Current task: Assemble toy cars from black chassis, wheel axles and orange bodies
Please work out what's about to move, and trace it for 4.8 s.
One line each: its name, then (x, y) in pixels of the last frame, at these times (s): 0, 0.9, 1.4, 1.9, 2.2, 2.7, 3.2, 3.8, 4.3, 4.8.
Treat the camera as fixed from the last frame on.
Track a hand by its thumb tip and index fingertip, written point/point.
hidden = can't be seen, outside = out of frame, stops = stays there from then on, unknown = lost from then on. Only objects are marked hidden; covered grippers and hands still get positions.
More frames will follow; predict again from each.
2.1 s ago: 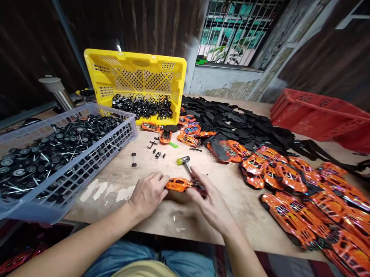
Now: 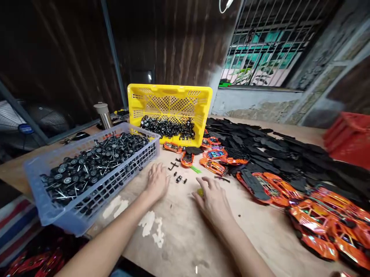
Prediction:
small hammer with black handle: (202, 194) (237, 223) stops
black car chassis: hidden (257, 180) (232, 176) (162, 201) (164, 194) (170, 190) (165, 182) stops
orange car body shell: (173, 147) (180, 155) (177, 164) stops
wheel axle with gearbox: (179, 178) (179, 178) (179, 178) (186, 193) (192, 203) (206, 198) (177, 189) (176, 191) hidden hidden
left hand: (169, 175)/(167, 170) (177, 159)/(177, 158) (171, 173)/(177, 179) (169, 184)/(173, 189) (171, 184)/(171, 188) (173, 186)/(172, 183) (169, 181)/(169, 182) (169, 181)/(168, 179) (170, 183)/(170, 181) (172, 186)/(171, 181)
right hand: (196, 193)/(195, 182) (255, 188)/(259, 182) (236, 180)/(233, 182) (179, 178)/(177, 175) (192, 196)/(196, 200) (205, 195)/(204, 192) (173, 190)/(175, 189) stops

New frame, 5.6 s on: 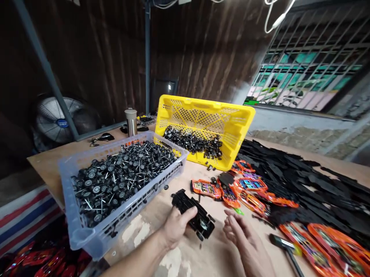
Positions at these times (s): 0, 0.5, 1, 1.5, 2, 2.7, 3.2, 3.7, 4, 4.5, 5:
black car chassis: (193, 213) (181, 206) (184, 210) (185, 211) (190, 211) (188, 221) (191, 227) (194, 234) (195, 237) (194, 224) (191, 223)
orange car body shell: (206, 189) (206, 189) (206, 189) (206, 189) (206, 189) (206, 189) (206, 189) (206, 189) (206, 189) (205, 185) (232, 232)
wheel axle with gearbox: (205, 227) (195, 225) (186, 224) (188, 224) (191, 223) (188, 233) (190, 240) (193, 251) (196, 253) (194, 241) (192, 240)
metal axle with black wheels: hidden hidden (144, 172) (184, 192) (187, 199) (192, 203) (194, 211) (197, 215) (197, 214) (196, 206) (194, 206)
left hand: (197, 205)/(198, 204) (185, 189)/(188, 188) (173, 179)/(192, 186) (171, 181)/(196, 192) (182, 187)/(201, 198) (190, 194)/(200, 204) (200, 207)/(204, 214) (192, 195)/(212, 214) (197, 202)/(214, 215) (191, 194)/(205, 205) (187, 193)/(203, 205)
right hand: (228, 214)/(225, 211) (139, 178)/(140, 175) (144, 165)/(145, 166) (191, 192)/(194, 200) (190, 185)/(192, 187) (197, 180)/(201, 191) (183, 156)/(183, 149) (203, 213)/(202, 218) (203, 212)/(203, 212) (209, 194)/(207, 190) (239, 249)/(245, 265)

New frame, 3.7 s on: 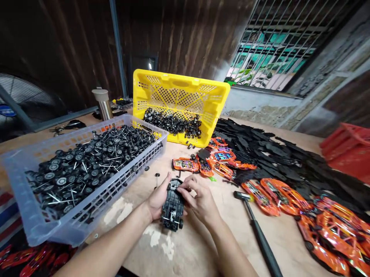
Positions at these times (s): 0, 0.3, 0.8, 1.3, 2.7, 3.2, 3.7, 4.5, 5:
black car chassis: (173, 205) (175, 207) (173, 197) (171, 196) (175, 192) (189, 205) (195, 200) (211, 208) (220, 214)
orange car body shell: (186, 165) (186, 165) (183, 162) (206, 197) (185, 191) (191, 204) (187, 204) (194, 204) (201, 206)
wheel axle with gearbox: (172, 218) (175, 219) (173, 210) (172, 210) hidden hidden hidden hidden hidden
left hand: (171, 172)/(189, 185) (176, 177)/(191, 186) (170, 171)/(184, 179) (167, 171)/(182, 179) (182, 187)/(179, 174) (190, 191)/(193, 189) (200, 203)/(202, 198) (210, 210)/(207, 200) (222, 216)/(224, 207)
right hand: (180, 186)/(180, 190) (181, 185)/(181, 185) (187, 169)/(186, 166) (210, 208)/(215, 218) (178, 207)/(179, 188) (189, 198)/(191, 189) (203, 181)/(203, 193) (235, 179)/(215, 193) (247, 186)/(227, 190)

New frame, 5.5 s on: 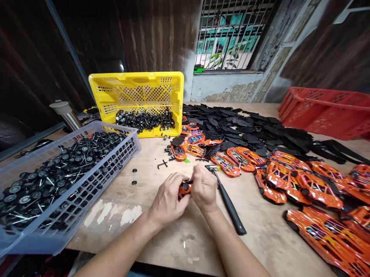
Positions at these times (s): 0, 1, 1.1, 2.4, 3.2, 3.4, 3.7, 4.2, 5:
black car chassis: (185, 189) (188, 203) (188, 203) (191, 196) (190, 199) (190, 199) (190, 200) (191, 204) (194, 209)
orange car body shell: (184, 191) (188, 206) (188, 207) (191, 204) (191, 214) (193, 214) (189, 208) (188, 214) (194, 217)
left hand: (186, 193)/(189, 181) (191, 206)/(191, 205) (192, 207)/(190, 206) (186, 200)/(188, 197) (194, 212)/(199, 210) (194, 213)/(200, 210) (194, 206)/(193, 200) (192, 212)/(195, 204) (191, 224)/(189, 210)
right hand: (196, 165)/(195, 181) (203, 186)/(199, 202) (202, 187)/(200, 204) (201, 204)/(204, 199) (200, 186)/(201, 204) (196, 182)/(196, 199) (194, 190)/(197, 198) (196, 179)/(196, 200) (204, 218)/(203, 210)

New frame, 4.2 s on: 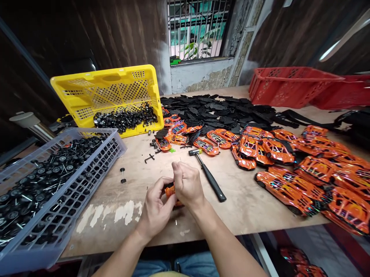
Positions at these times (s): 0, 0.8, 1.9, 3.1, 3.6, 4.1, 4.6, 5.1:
black car chassis: (176, 186) (180, 190) (180, 195) (177, 199) (171, 199) (174, 200) (174, 203) (169, 204)
orange car body shell: (172, 194) (181, 196) (180, 200) (175, 192) (169, 194) (173, 194) (174, 196) (170, 199)
left hand: (176, 192)/(178, 184) (178, 203)/(176, 192) (179, 200)/(181, 200) (171, 198)/(177, 190) (168, 201)/(171, 190) (167, 202)/(170, 188) (169, 205)/(174, 192) (171, 205)/(175, 196)
right hand: (173, 162)/(177, 180) (188, 195)/(188, 189) (185, 200)/(184, 197) (182, 196)/(177, 189) (173, 199)/(171, 191) (179, 199)/(176, 190) (181, 200)/(177, 193) (178, 204)/(170, 195)

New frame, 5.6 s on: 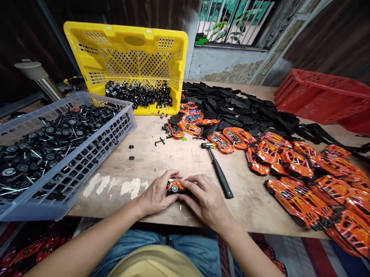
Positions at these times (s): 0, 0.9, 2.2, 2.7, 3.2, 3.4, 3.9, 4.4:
black car chassis: (180, 192) (189, 184) (166, 183) (173, 184) (175, 184) (175, 184) (175, 189) (175, 188)
orange car body shell: (179, 185) (190, 177) (171, 181) (174, 189) (176, 190) (176, 189) (175, 194) (176, 193)
left hand: (178, 194)/(181, 176) (179, 185)/(173, 160) (159, 186)/(155, 177) (173, 188)/(177, 185) (174, 189)/(175, 183) (172, 190)/(176, 181) (175, 192)/(177, 191) (173, 196)/(174, 188)
right hand: (183, 194)/(180, 183) (194, 186)/(193, 179) (170, 191)/(169, 180) (179, 184)/(178, 180) (180, 184)/(177, 182) (181, 182)/(179, 183) (183, 191)/(181, 190) (184, 194)/(183, 189)

